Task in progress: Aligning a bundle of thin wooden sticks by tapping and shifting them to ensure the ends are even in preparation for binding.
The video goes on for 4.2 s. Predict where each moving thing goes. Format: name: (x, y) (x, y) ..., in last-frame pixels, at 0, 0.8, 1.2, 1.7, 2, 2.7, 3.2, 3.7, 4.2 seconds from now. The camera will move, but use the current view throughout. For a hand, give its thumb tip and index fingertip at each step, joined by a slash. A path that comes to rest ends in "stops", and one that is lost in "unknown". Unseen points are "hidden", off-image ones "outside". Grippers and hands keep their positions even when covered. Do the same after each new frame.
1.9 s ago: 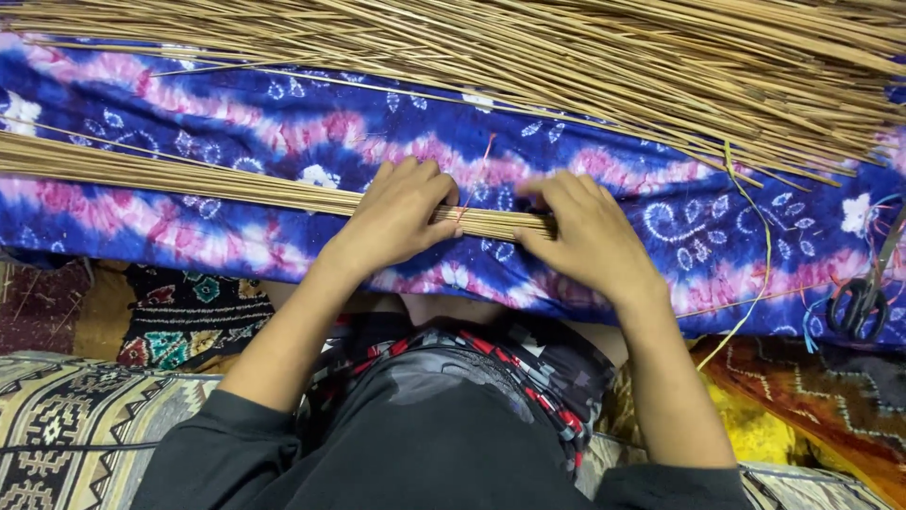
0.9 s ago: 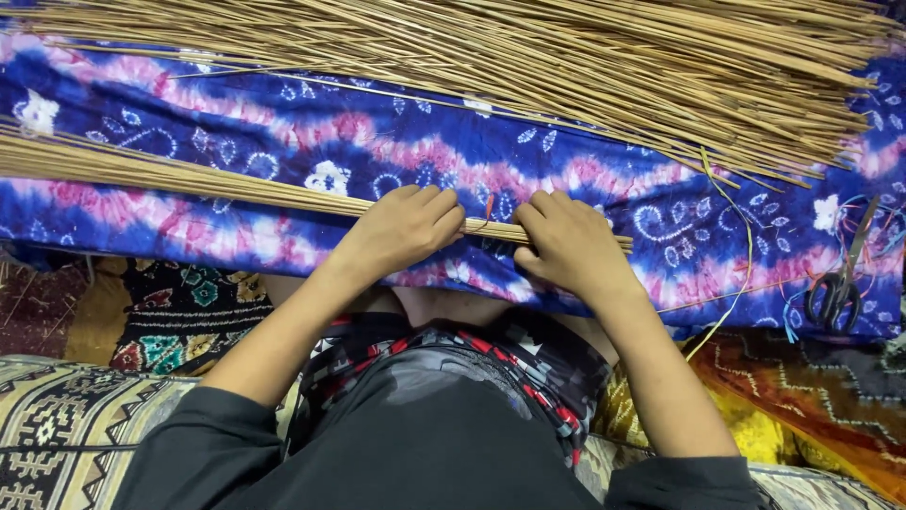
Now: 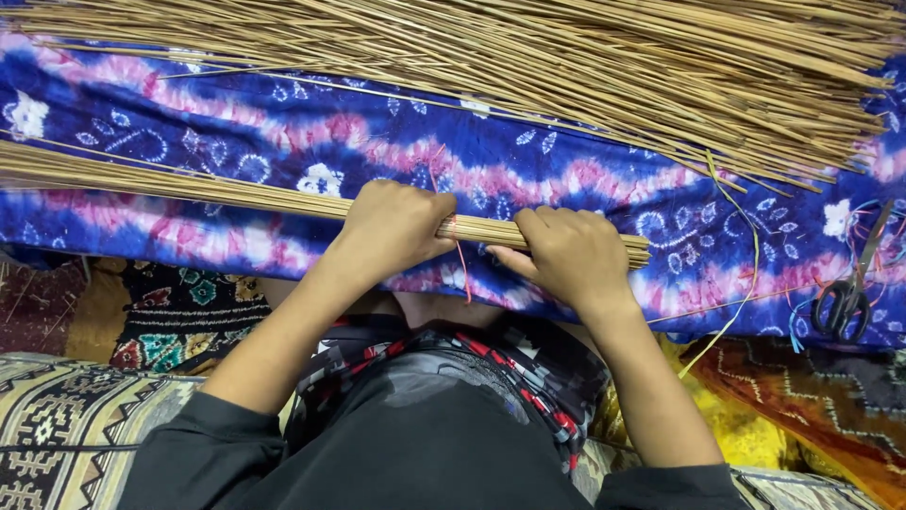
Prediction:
left hand: (450, 239)/(437, 216) (457, 219)/(458, 218) (456, 221)/(453, 220) (449, 224)/(452, 220) (449, 219)/(453, 217) (442, 204)/(456, 202) (462, 183)/(478, 180) (463, 143)/(471, 161) (453, 140)/(458, 155)
right hand: (495, 247)/(530, 229) (487, 245)/(515, 219) (581, 236)/(569, 210) (622, 215)/(618, 183) (528, 224)/(530, 219) (444, 241)/(455, 238) (449, 243)/(456, 242) (432, 258)/(437, 263) (445, 246)/(443, 248)

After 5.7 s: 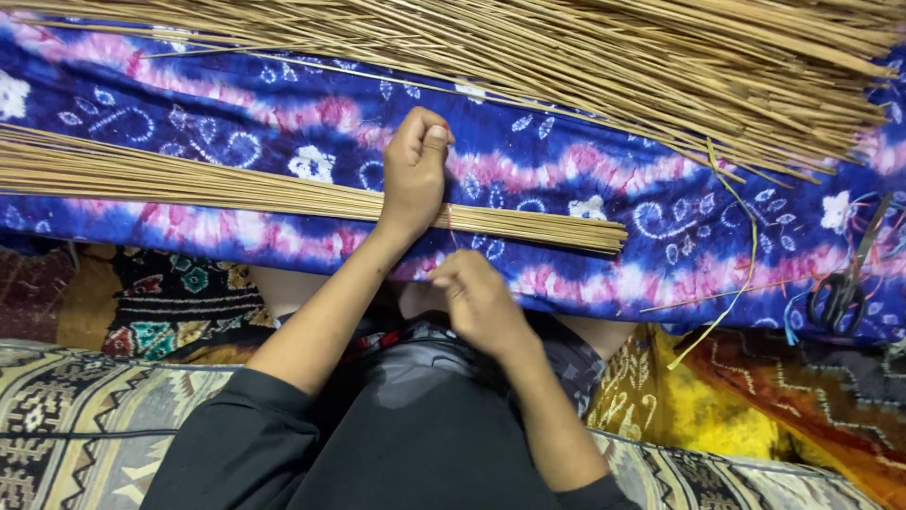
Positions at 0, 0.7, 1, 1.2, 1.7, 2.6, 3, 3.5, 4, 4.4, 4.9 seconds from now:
bundle of thin wooden sticks: (309, 198) (307, 205) (319, 199) (321, 200) (310, 199) (294, 209) (298, 201) (310, 195) (311, 199) (306, 199) (304, 204)
pink binding string: (450, 220) (488, 178) (494, 169) (497, 170) (468, 193) (464, 206) (452, 215) (460, 209) (458, 209) (452, 218) (440, 214)
left hand: (443, 127)/(455, 143) (490, 195)/(480, 191) (496, 197)/(483, 195) (495, 191)/(488, 194) (481, 164)/(487, 170) (475, 177)/(477, 181) (437, 188)/(442, 180) (452, 190)/(441, 173) (451, 193)/(418, 188) (449, 188)/(417, 189) (445, 172)/(414, 182)
right hand: (437, 274)/(436, 281) (497, 154)/(487, 163) (501, 152)/(493, 160) (510, 149)/(498, 152) (535, 185)/(552, 148) (458, 221)/(462, 232) (457, 213)/(464, 222) (458, 209)/(472, 217) (458, 216)/(453, 224) (437, 251)/(428, 258) (433, 214)/(432, 225)

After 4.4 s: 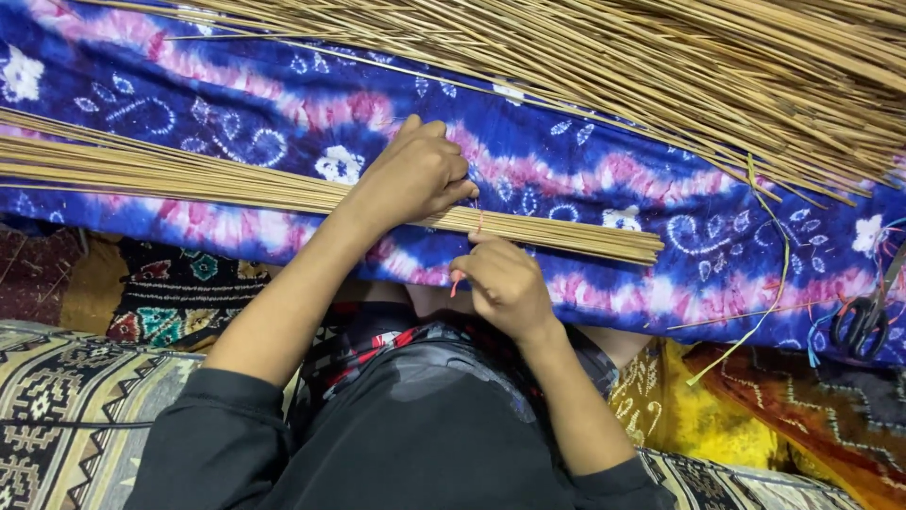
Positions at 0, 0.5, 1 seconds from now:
pink binding string: (478, 224) (466, 220) (473, 203)
left hand: (475, 192)/(441, 191) (472, 174)/(438, 183) (477, 171)/(451, 179)
right hand: (463, 258)/(453, 265) (463, 221)/(460, 231) (481, 186)/(472, 204)

